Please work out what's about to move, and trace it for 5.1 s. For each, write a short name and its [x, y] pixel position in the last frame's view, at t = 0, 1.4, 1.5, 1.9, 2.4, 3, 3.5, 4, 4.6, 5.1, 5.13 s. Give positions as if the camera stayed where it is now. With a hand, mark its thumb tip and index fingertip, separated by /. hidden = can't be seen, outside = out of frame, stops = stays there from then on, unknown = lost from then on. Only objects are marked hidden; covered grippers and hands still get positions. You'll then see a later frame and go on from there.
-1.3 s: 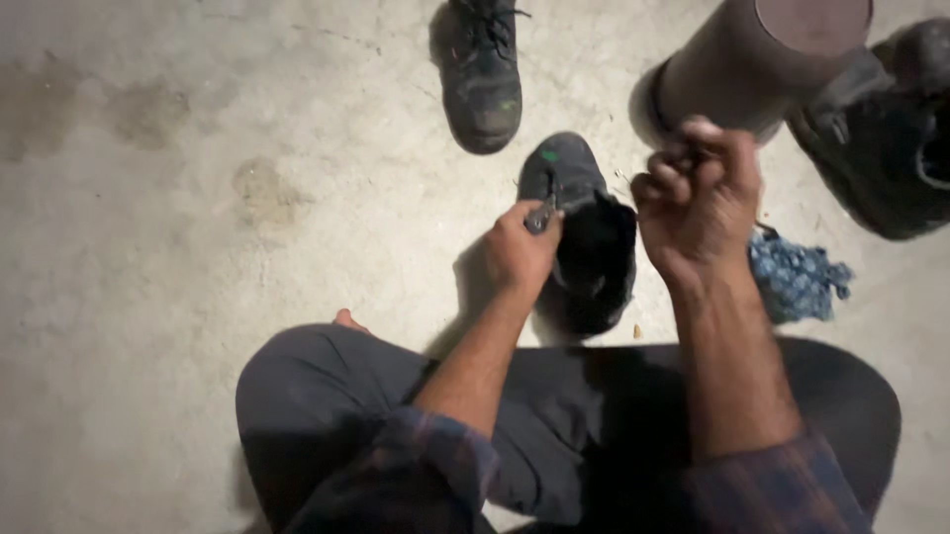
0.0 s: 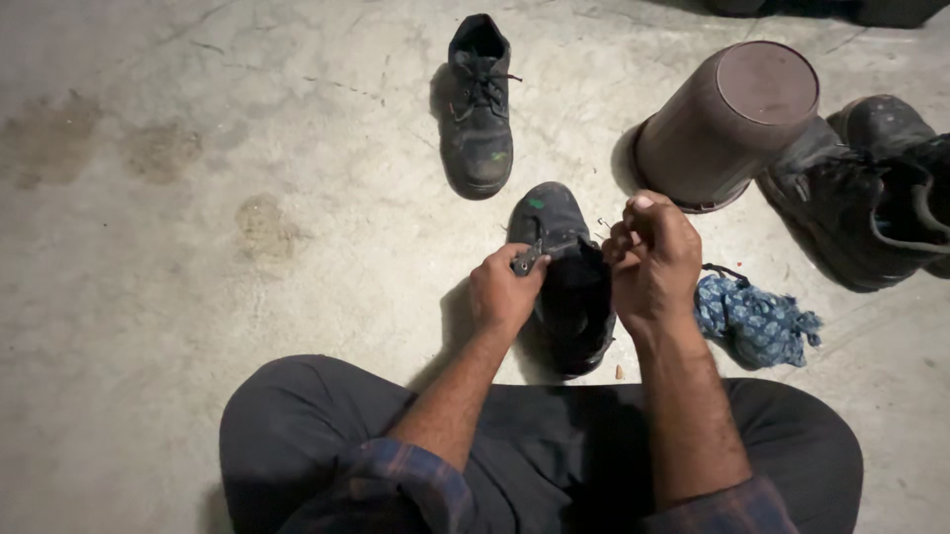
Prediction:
left hand: [543, 257]/[529, 251] [545, 261]/[528, 257] [544, 262]/[529, 257] [539, 254]/[526, 252] [531, 253]/[526, 253] [531, 253]/[530, 255] [532, 253]/[531, 258] [537, 242]/[527, 251] stops
right hand: [644, 205]/[637, 211] [589, 255]/[592, 240] [578, 275]/[576, 254] [560, 270]/[555, 256] [550, 252]/[555, 238] [549, 266]/[548, 254] [549, 264]/[563, 238] [614, 213]/[620, 200] [605, 242]/[607, 237] [613, 211]/[611, 207] [607, 215]/[606, 210]

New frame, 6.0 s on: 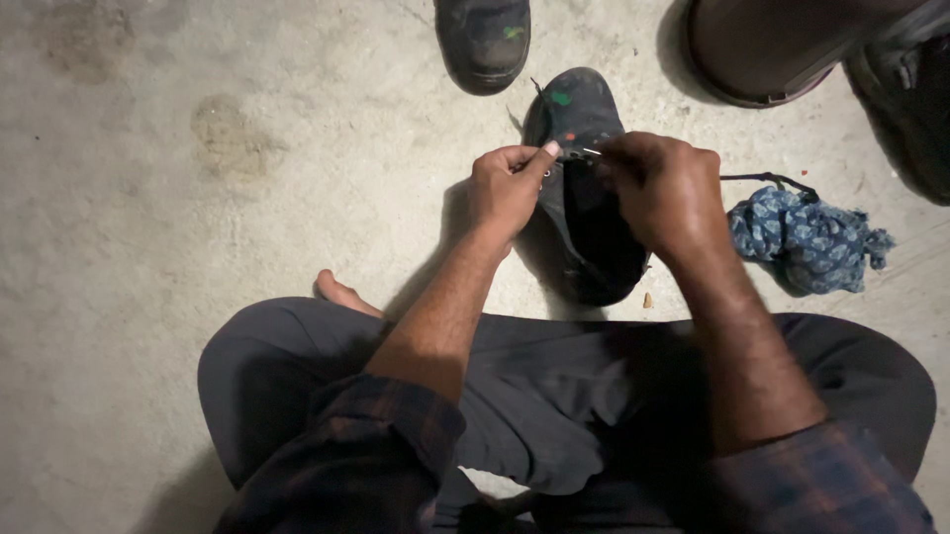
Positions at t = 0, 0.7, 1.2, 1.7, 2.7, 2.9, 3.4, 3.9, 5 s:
left hand: [555, 148]/[550, 167] [554, 147]/[551, 167] [553, 149]/[550, 167] [556, 149]/[553, 167] [538, 164]/[545, 158] [539, 164]/[545, 158] [539, 165]/[544, 158] [556, 145]/[553, 163] [558, 148]/[538, 162]
right hand: [604, 166]/[604, 143] [587, 177]/[585, 156] [581, 175]/[587, 156] [584, 182]/[581, 157] [607, 177]/[579, 155] [598, 171]/[572, 148] [602, 168]/[570, 143] [595, 159]/[573, 142] [590, 170]/[577, 149]

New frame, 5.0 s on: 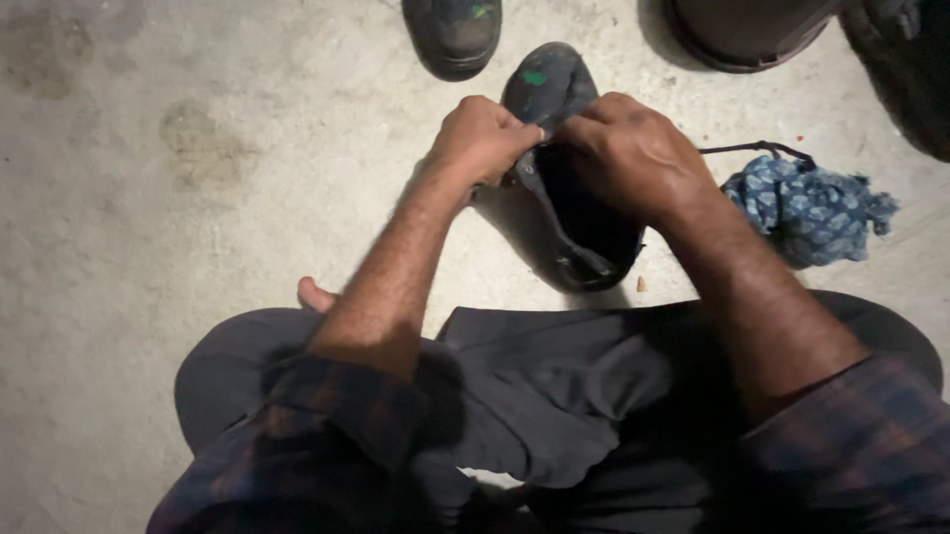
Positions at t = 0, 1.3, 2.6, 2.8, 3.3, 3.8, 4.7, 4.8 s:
black shoe with green and orange paint spots: [564, 166] [602, 161] [600, 163] [600, 164] [603, 162] [597, 165] stops
left hand: [540, 134]/[522, 150] [585, 115]/[563, 123] [581, 117]/[568, 139] [581, 118]/[568, 139] [582, 115]/[568, 137] [579, 116]/[563, 137] stops
right hand: [573, 155]/[559, 133] [633, 133]/[614, 125] [632, 131]/[612, 110] [624, 129]/[611, 109] [627, 127]/[602, 109] [612, 131]/[595, 109] stops

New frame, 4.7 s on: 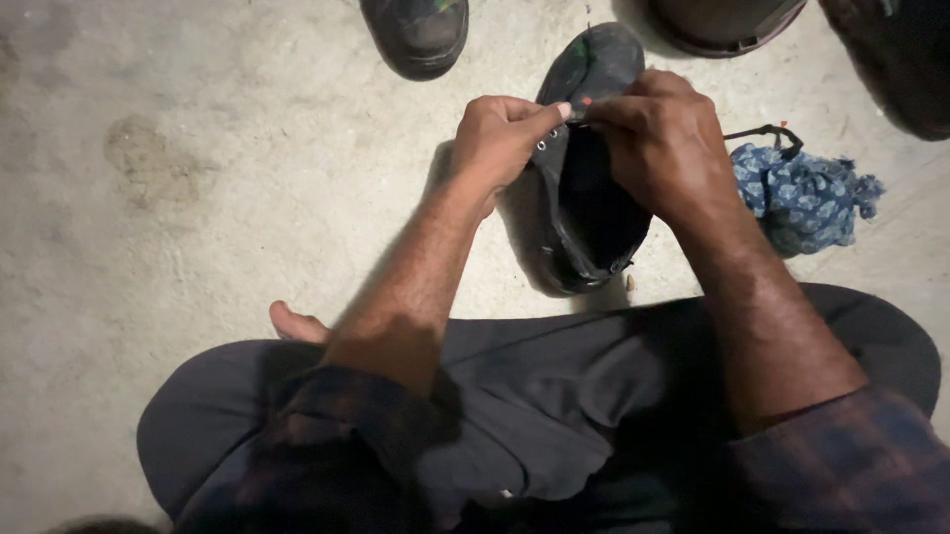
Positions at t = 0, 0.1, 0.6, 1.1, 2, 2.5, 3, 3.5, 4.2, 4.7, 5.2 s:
black shoe with green and orange paint spots: [589, 159] [588, 159] [587, 153] [587, 154] [584, 158] [580, 162] [526, 167] stops
small metal pin: hidden hidden hidden hidden hidden hidden [569, 102] [539, 124] [525, 138] stops
left hand: [565, 112]/[551, 130] [566, 111]/[550, 129] [543, 105]/[547, 123] [550, 133]/[561, 118] [572, 113]/[549, 125] [563, 117]/[540, 124] [495, 126]/[480, 135] [500, 125]/[482, 138] stops
right hand: [602, 118]/[587, 101] [603, 124]/[585, 105] [613, 131]/[585, 109] [603, 126]/[582, 109] [597, 133]/[576, 116] [592, 141]/[573, 124] [576, 125]/[580, 117] [547, 146]/[562, 137] [525, 156]/[537, 138] [514, 157]/[528, 142] [520, 154]/[532, 145]

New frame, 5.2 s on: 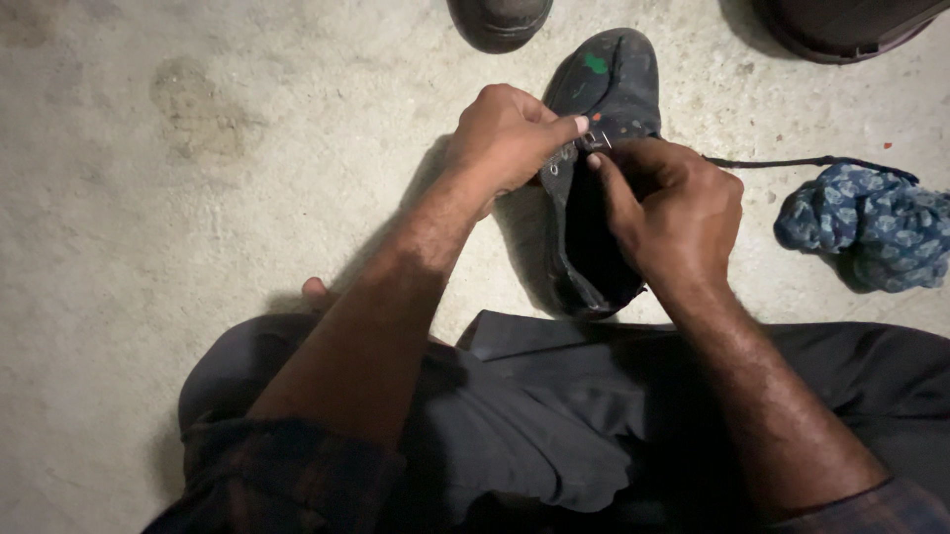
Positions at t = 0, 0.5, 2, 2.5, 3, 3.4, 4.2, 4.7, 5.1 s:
small metal pin: [604, 141] [587, 150] hidden hidden hidden [595, 167] stops
left hand: [583, 126]/[560, 140] [578, 127]/[558, 140] [583, 141]/[564, 154] [580, 142]/[559, 150] [576, 145]/[556, 147] [575, 139]/[562, 145] [556, 136]/[569, 135] [561, 139]/[570, 137] [571, 117]/[556, 146]
right hand: [597, 161]/[613, 151] [601, 162]/[599, 139] [608, 167]/[595, 155] [613, 168]/[595, 145] [622, 172]/[603, 152] [630, 163]/[610, 148] [624, 157]/[602, 143] [621, 150]/[602, 143] [618, 159]/[597, 139]

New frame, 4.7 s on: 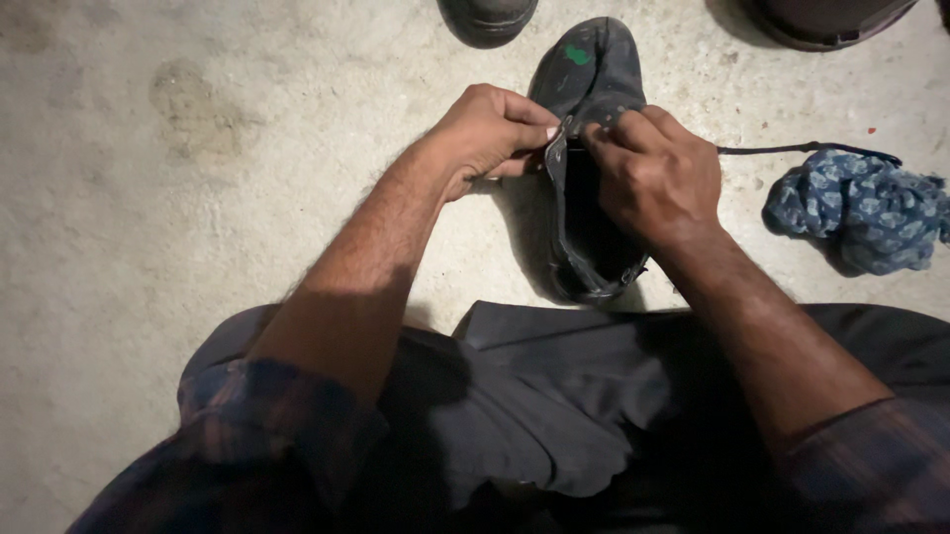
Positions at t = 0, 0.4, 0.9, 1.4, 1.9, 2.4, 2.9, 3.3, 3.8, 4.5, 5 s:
small metal pin: [576, 154] [576, 157] [578, 154] [580, 151] [583, 148] [578, 149] [578, 145] [578, 147] hidden hidden [605, 105]
left hand: [549, 132]/[557, 131] [556, 111]/[544, 139] [572, 128]/[546, 139] [571, 133]/[547, 135] [567, 134]/[550, 132] [570, 123]/[557, 130] [552, 116]/[559, 119] [549, 132]/[564, 127] [566, 135]/[552, 136] stops
right hand: [604, 140]/[586, 134] [602, 148]/[581, 130] [601, 146]/[589, 135] [592, 161]/[589, 138] [618, 149]/[595, 134] [612, 148]/[589, 136] [616, 151]/[589, 131] [613, 149]/[590, 129] [602, 153]/[584, 133] [631, 131]/[630, 114] [621, 125]/[626, 102]

